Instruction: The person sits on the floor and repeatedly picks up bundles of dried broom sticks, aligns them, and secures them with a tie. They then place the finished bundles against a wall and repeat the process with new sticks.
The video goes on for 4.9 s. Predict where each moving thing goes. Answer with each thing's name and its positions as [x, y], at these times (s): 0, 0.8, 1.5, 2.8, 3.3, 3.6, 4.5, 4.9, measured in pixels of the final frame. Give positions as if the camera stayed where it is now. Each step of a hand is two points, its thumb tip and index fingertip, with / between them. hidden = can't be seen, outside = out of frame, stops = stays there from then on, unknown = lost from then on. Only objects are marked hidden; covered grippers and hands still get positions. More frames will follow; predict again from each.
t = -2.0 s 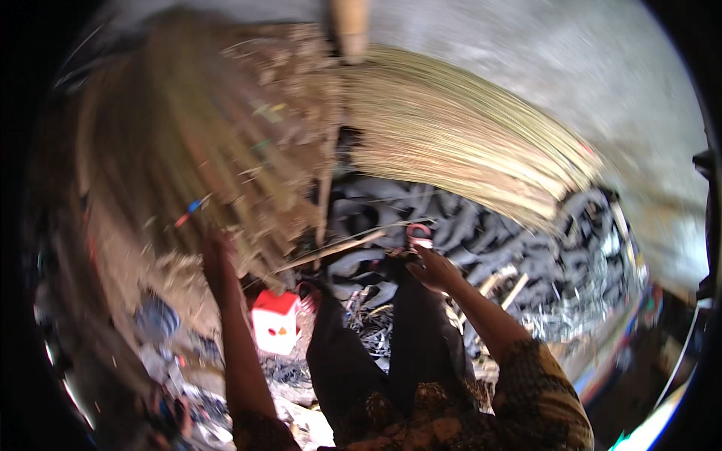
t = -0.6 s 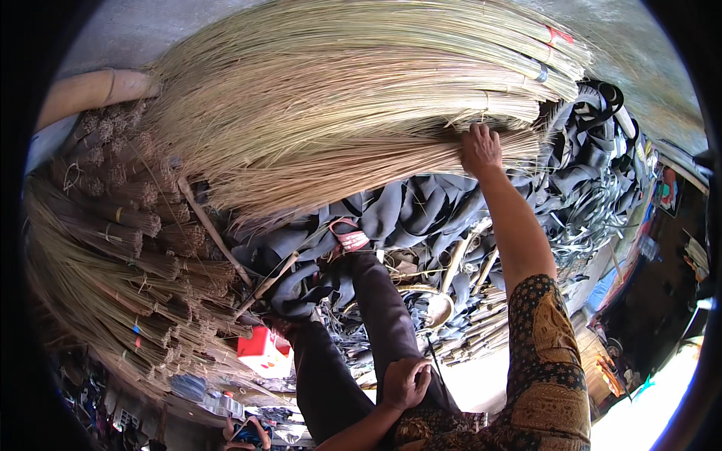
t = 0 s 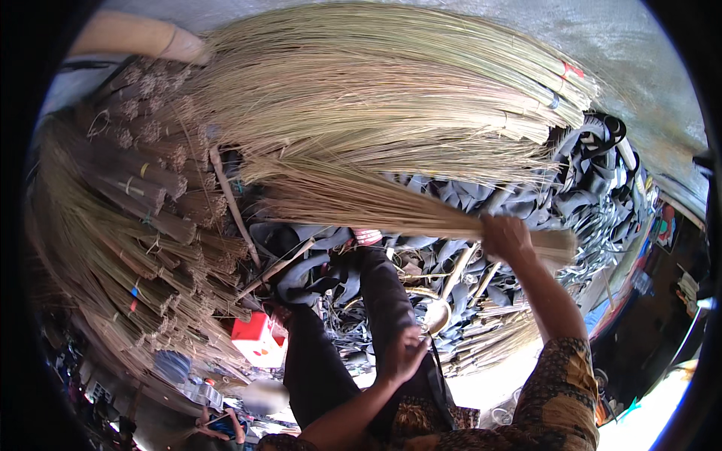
brown broom stick bundle: [400, 211] [195, 307] [92, 372] hidden hidden hidden hidden hidden
green broom stick bundle with red tie: [417, 39] [417, 39] [417, 39] [417, 39] [429, 49] [426, 75] [424, 73] [411, 93]
left hand: [429, 339]/[418, 329] [346, 443]/[300, 340] [133, 373]/[114, 366] [438, 356]/[438, 351] stops
right hand: [487, 236]/[488, 226] [360, 406]/[358, 393] [136, 393]/[115, 359] [497, 89]/[516, 59] [513, 88]/[522, 54] [505, 96]/[509, 67] [491, 111]/[501, 78] [483, 139]/[487, 125]

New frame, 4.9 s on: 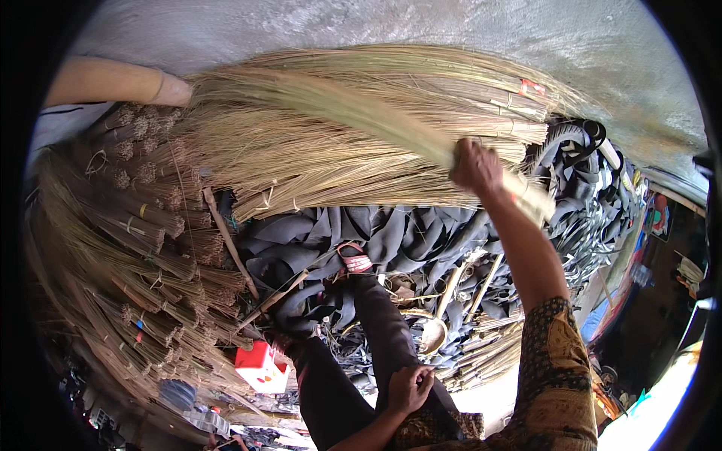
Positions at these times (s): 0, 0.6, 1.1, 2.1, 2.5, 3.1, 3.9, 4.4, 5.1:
green broom stick bundle with red tie: [389, 124] [185, 292] [123, 343] [68, 279] stops
thin tan broom stick bundle: hidden hidden hidden [377, 131] [396, 126] [394, 175] [259, 329] [261, 323] [278, 325]
thick straw-green broom stick bundle: hidden hidden hidden hidden hidden [390, 130] [390, 130] [392, 149] [379, 170]
left hand: [433, 375]/[430, 368] [401, 388]/[363, 352] [186, 421]/[158, 403] [430, 387]/[428, 380] [432, 385]/[432, 379] [429, 360]/[422, 348] [335, 346]/[336, 348] [344, 344]/[342, 345] [344, 345]/[347, 350]
right hand: [460, 165]/[463, 150] [302, 388]/[296, 346] [123, 428]/[108, 388] [429, 210]/[443, 196] [486, 141]/[491, 117] [463, 212]/[470, 197] [474, 150]/[476, 118] [471, 178]/[474, 150] [452, 197]/[459, 151]

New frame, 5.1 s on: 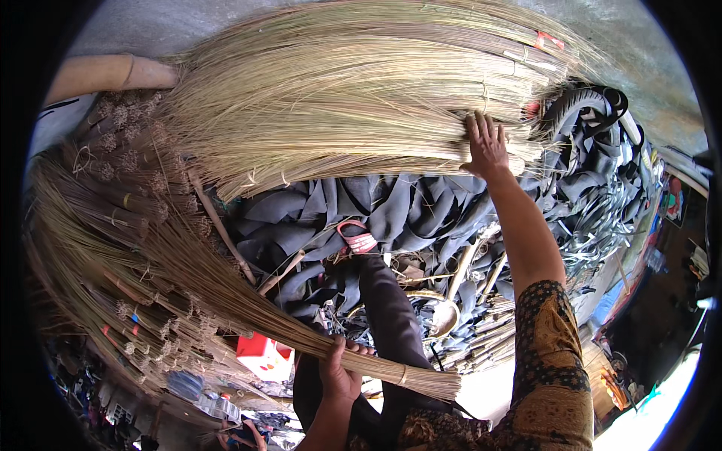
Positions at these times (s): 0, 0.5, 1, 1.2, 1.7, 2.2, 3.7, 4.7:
thin tan broom stick bundle: [265, 316] [266, 313] [304, 283] [305, 274] [163, 373] [103, 349] hidden hidden
thick straw-green broom stick bundle: [378, 135] [375, 139] [355, 201] [335, 258] [156, 345] [106, 342] hidden hidden
bunch of short tan broom stick bundles: [355, 165] [355, 165] [355, 165] [355, 165] [355, 165] [355, 165] [355, 165] [338, 148]
left hand: [339, 338]/[342, 344] [342, 340]/[344, 343] [357, 317]/[362, 301] [365, 316]/[377, 298] [245, 439]/[236, 395] unknown
right hand: [464, 165]/[470, 113] [467, 158]/[468, 129] [457, 284]/[471, 241] [421, 368]/[436, 315] outside/[297, 410] [108, 407]/[91, 361] [319, 193]/[311, 153] [307, 188]/[297, 154]

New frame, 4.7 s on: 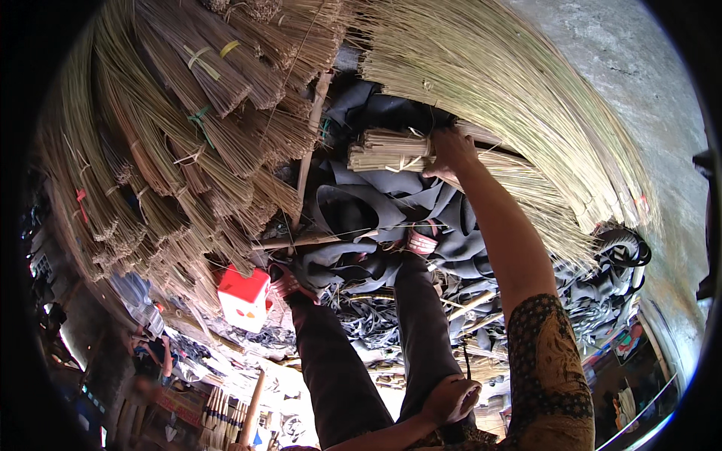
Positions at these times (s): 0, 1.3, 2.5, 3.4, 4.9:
bunch of short tan broom stick bundles: [479, 167] [488, 202] [218, 301] hidden hidden
green broom stick bundle: [502, 96] [502, 96] [502, 96] [502, 96] [514, 148]
left hand: [477, 395]/[478, 387] [460, 210]/[425, 183] [220, 445]/[176, 381] [249, 316]/[229, 287] [457, 390]/[457, 386]
right hand: [429, 178]/[435, 141] [480, 214]/[456, 192] [220, 410]/[217, 382] [398, 266]/[402, 262] [557, 209]/[573, 187]

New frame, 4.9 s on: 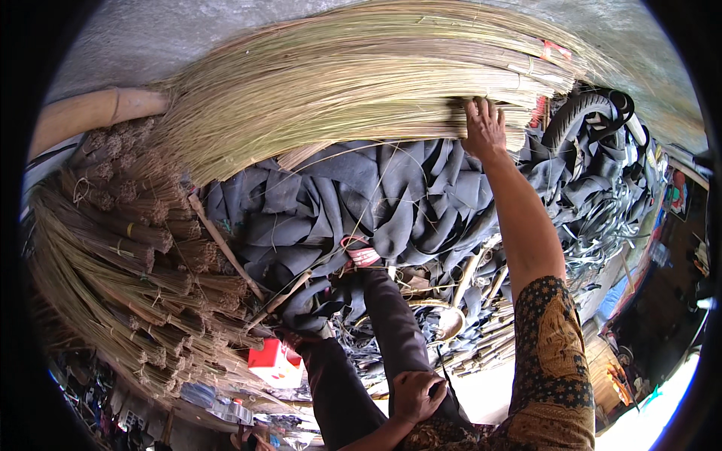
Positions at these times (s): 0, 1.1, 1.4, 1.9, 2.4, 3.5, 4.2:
green broom stick bundle: [372, 118] [311, 254] [214, 360] [163, 421] [108, 347] hidden hidden
tan broom stick bundle: hidden hidden hidden hidden [344, 77] [344, 77] [353, 110]
left hand: [446, 385]/[442, 381] [375, 310]/[369, 287] [346, 394]/[329, 363] outside/[187, 437] [257, 419]/[257, 404] [437, 388]/[430, 376] [437, 380]/[431, 371]
right hand: [469, 136]/[466, 101] [407, 349]/[412, 298] [384, 426]/[370, 383] outside/[226, 443] [144, 399]/[134, 365] [453, 106]/[464, 76] [445, 156]/[448, 118]

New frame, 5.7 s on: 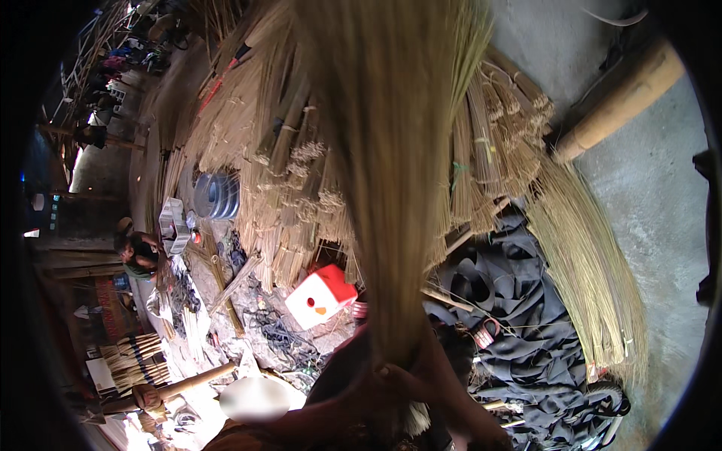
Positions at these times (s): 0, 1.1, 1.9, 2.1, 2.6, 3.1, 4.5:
pale green broom stick bundle with red tie: [575, 276] [575, 276] [558, 303] [553, 306] [565, 281] [368, 159] [314, 77]
pale straw broom stick bundle: hidden hidden hidden [582, 291] [582, 291] [582, 291] [567, 274]
left hand: [402, 372]/[399, 344] [480, 434]/[481, 431] [477, 435]/[478, 432] [476, 435]/[478, 431] [473, 441]/[485, 407] [382, 295]/[377, 273] [335, 169]/[318, 121]
right hand: [379, 370]/[412, 303] [557, 352]/[575, 350] [567, 346]/[579, 334] [558, 361]/[574, 339] [525, 400]/[540, 383] [370, 227]/[422, 150] [543, 247]/[550, 235]

